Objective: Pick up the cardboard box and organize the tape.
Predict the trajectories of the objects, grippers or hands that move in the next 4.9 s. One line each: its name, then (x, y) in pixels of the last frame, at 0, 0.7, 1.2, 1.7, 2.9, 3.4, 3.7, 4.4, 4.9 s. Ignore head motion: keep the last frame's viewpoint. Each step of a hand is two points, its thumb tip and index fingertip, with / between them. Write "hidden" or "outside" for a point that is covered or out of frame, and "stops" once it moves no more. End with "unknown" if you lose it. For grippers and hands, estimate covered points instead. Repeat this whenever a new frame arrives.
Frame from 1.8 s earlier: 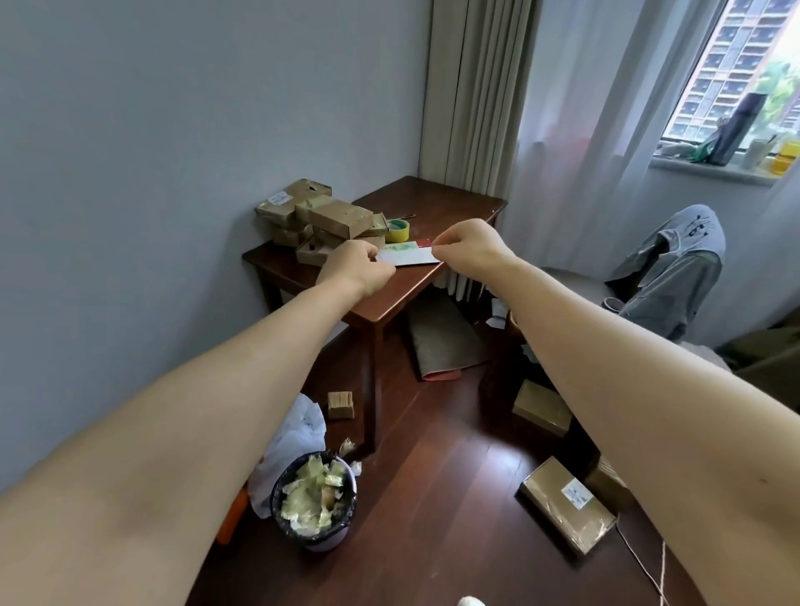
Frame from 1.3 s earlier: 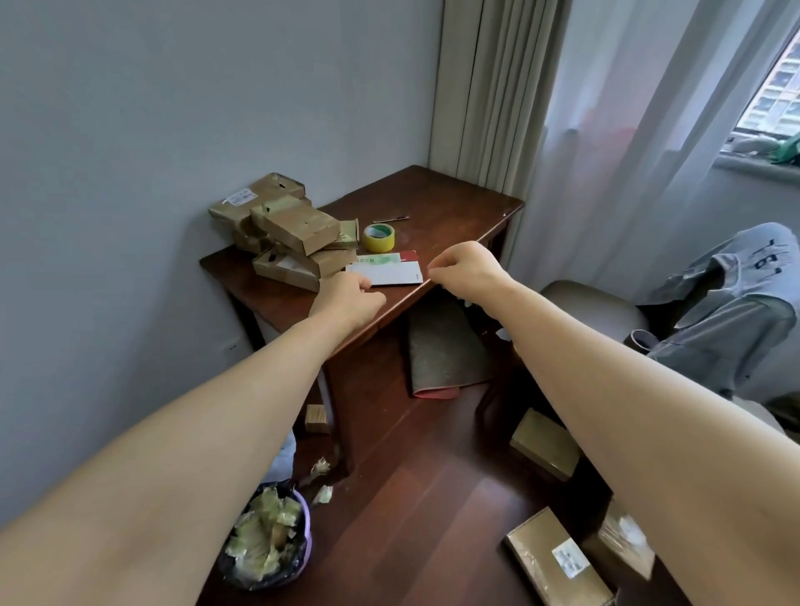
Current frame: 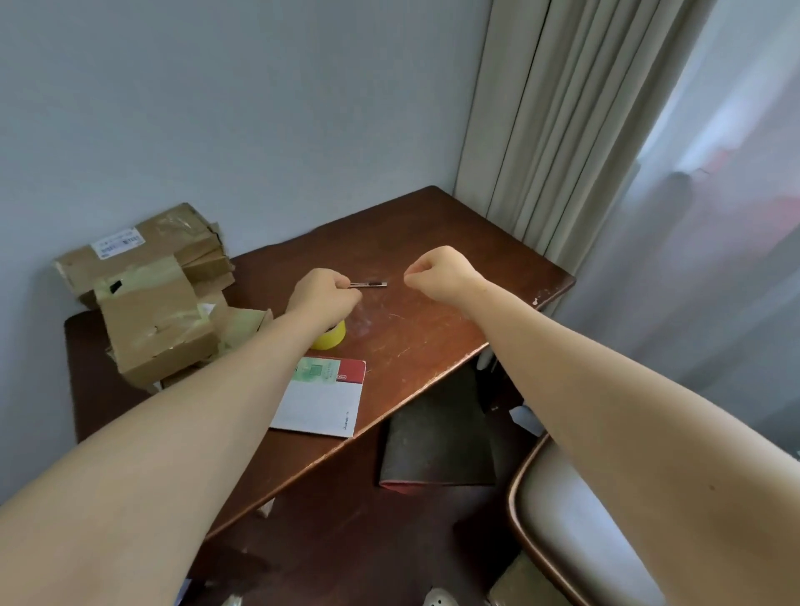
taped brown cardboard box: (155, 319) (155, 319) (155, 319) (167, 310) (293, 230) (393, 229) (428, 253) (440, 285) (444, 285)
left hand: (352, 290)/(351, 282) (302, 236)/(293, 231) (227, 237)/(221, 232) (141, 306)/(97, 314) (276, 210)/(268, 221) (388, 204)/(376, 211) (422, 230)/(413, 234) (454, 247)/(439, 244) (451, 239)/(449, 240)
right hand: (414, 273)/(404, 276) (338, 219)/(333, 226) (275, 230)/(278, 237) (228, 266)/(224, 279) (317, 205)/(322, 220) (404, 186)/(408, 199) (446, 210)/(444, 216) (472, 250)/(485, 260) (464, 251)/(462, 247)

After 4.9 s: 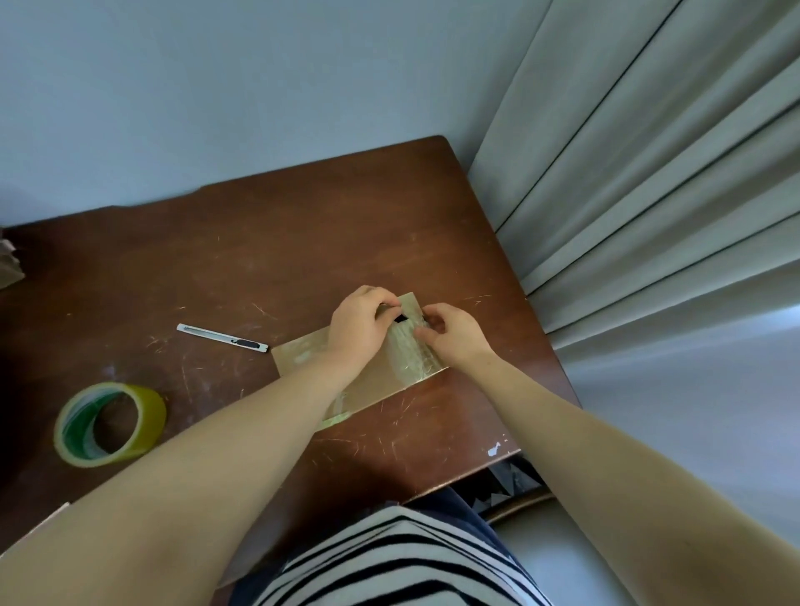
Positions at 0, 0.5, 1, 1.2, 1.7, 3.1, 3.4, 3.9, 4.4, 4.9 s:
taped brown cardboard box: (369, 365) (362, 358) (358, 352) (359, 352) (365, 356) (260, 418) (262, 417) stops
left hand: (397, 306)/(395, 302) (410, 357)/(406, 310) (415, 386)/(410, 313) (419, 388)/(415, 315) (408, 393)/(360, 294) (244, 508)/(168, 417) (243, 512)/(169, 419) (242, 513)/(169, 419) (223, 490)/(202, 446) (209, 456)/(208, 449)
right hand: (415, 329)/(422, 308) (416, 327)/(415, 317) (413, 326)/(417, 328) (428, 323)/(415, 324) (394, 312)/(398, 314) (213, 458)/(225, 444) (219, 459)/(234, 443) (231, 452)/(240, 453) (229, 447)/(247, 437) (225, 438)/(236, 429)

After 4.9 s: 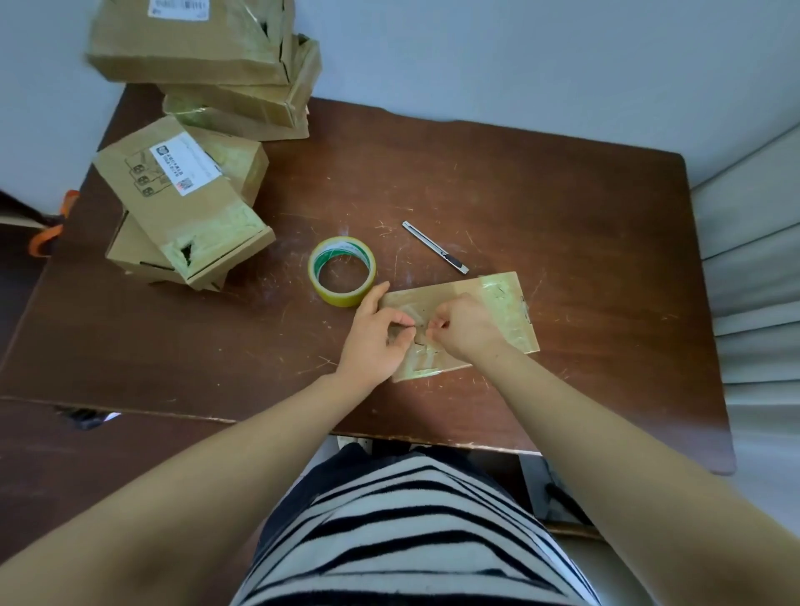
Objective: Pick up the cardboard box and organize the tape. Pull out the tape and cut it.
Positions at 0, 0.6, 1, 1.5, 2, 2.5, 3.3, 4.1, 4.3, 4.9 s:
yellow packing tape roll: (342, 271) (342, 271) (342, 271) (342, 271) (342, 271) (343, 269) (398, 240) (400, 228) (404, 228) (406, 234)
left hand: (409, 331)/(409, 325) (419, 330)/(415, 325) (422, 329)/(415, 320) (424, 336)/(415, 321) (379, 311)/(390, 305) (323, 291)/(328, 284) (389, 245)/(394, 236) (395, 231)/(386, 195) (395, 225)/(391, 201) (368, 188)/(375, 196)
right hand: (428, 323)/(431, 322) (432, 328)/(437, 327) (435, 326)/(432, 327) (439, 325)/(434, 328) (440, 278)/(432, 284) (375, 277)/(348, 262) (408, 265)/(411, 250) (402, 265)/(396, 250) (402, 261)/(396, 245) (397, 222)/(394, 244)

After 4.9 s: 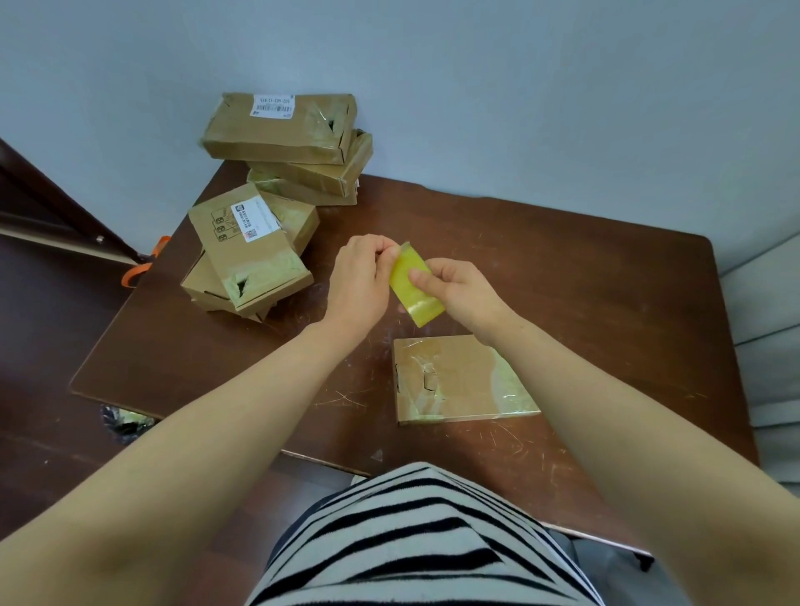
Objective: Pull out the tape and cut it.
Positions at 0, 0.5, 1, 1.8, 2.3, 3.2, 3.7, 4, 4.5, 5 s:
yellow packing tape roll: (418, 285) (422, 271) (430, 263) (437, 265) (442, 259) (451, 247) (454, 251) (451, 248) (448, 246) (435, 238)
left hand: (388, 245)/(395, 252) (375, 239)/(384, 211) (414, 239)/(411, 234) (402, 227)/(409, 231) (403, 213)/(414, 215) (409, 213)/(419, 221) (415, 224)/(418, 233) (431, 212)/(422, 222) (427, 204)/(427, 194) (419, 188)/(424, 188)
right hand: (409, 274)/(405, 292) (417, 252)/(410, 270) (426, 254)/(425, 269) (435, 240)/(436, 207) (432, 221)/(417, 221) (436, 199)/(433, 206) (440, 210)/(437, 211) (452, 212)/(427, 211) (448, 211)/(430, 204) (430, 218)/(453, 160)

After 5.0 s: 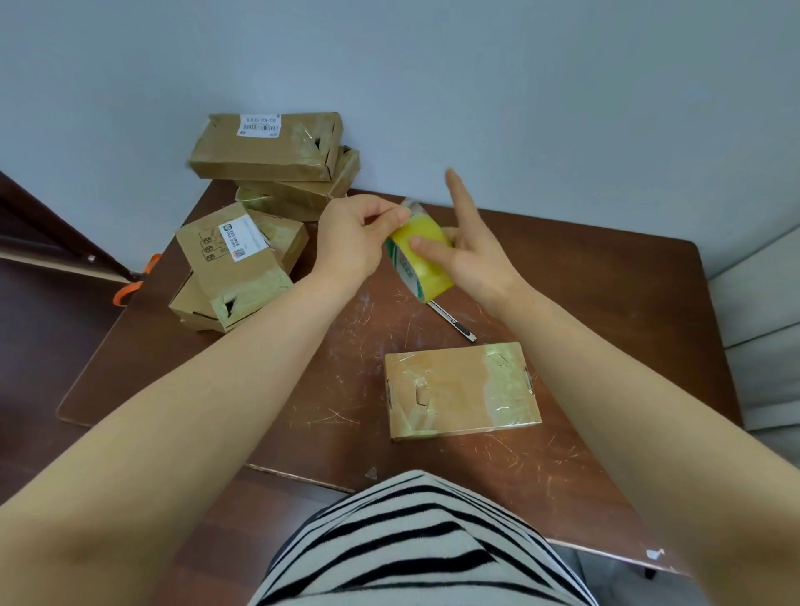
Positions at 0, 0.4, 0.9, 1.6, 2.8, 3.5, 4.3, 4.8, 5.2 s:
yellow packing tape roll: (420, 257) (430, 265) (449, 277) (496, 285) (309, 364) (273, 360) (295, 356) (274, 378) (265, 397)
left hand: (402, 208)/(407, 208) (390, 206)/(392, 212) (379, 201)/(380, 213) (368, 219)/(366, 228) (190, 441)/(195, 449) (159, 492)/(160, 501) (174, 498)/(177, 504) (176, 509)/(180, 515) (176, 512)/(182, 518)
right hand: (415, 237)/(436, 180) (431, 235)/(427, 230) (436, 237)/(449, 240) (478, 239)/(495, 259) (289, 364)/(291, 352) (227, 399)/(227, 394) (256, 400)/(255, 398) (236, 434)/(245, 437) (261, 460)/(229, 439)

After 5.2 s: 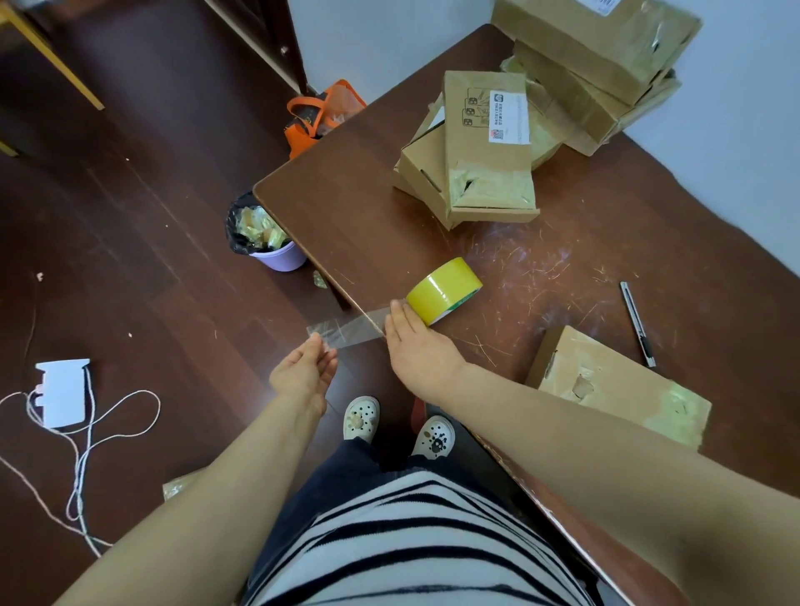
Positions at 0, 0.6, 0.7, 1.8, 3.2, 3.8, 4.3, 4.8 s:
silver utility knife: (638, 325) (638, 325) (637, 325) (629, 321) (515, 274) (399, 329) (398, 344) (372, 332)
left hand: (318, 334)/(322, 342) (325, 333)/(329, 341) (328, 333)/(334, 339) (335, 335)/(346, 340) (318, 336)/(319, 342) (322, 334)/(322, 341) stops
right hand: (405, 341)/(388, 304) (578, 295)/(556, 289) (621, 301)/(618, 280) (622, 303)/(656, 287) (517, 251)/(489, 251) (402, 346)/(392, 321) (392, 349)/(392, 354) (387, 345)/(381, 330)

